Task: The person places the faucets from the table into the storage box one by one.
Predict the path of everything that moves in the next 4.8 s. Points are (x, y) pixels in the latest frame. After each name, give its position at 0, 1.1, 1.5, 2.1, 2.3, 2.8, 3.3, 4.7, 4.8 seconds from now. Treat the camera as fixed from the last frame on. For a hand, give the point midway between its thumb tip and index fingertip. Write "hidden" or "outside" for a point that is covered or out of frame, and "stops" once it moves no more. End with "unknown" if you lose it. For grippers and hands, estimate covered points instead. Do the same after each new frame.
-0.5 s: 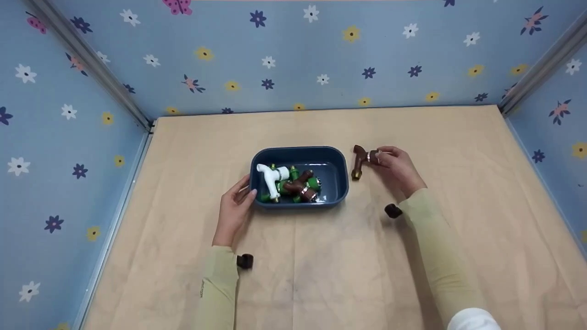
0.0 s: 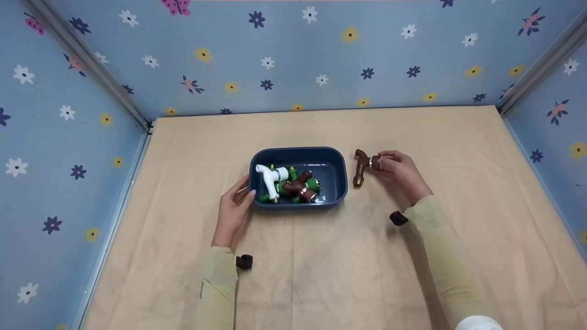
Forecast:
brown faucet: (365, 162) (350, 167) (333, 166) (322, 166) (319, 164) (308, 163) (305, 165) stops
right hand: (371, 155) (358, 156) (341, 155) (328, 154) (325, 153) (316, 152) (312, 152) (318, 147) (320, 146)

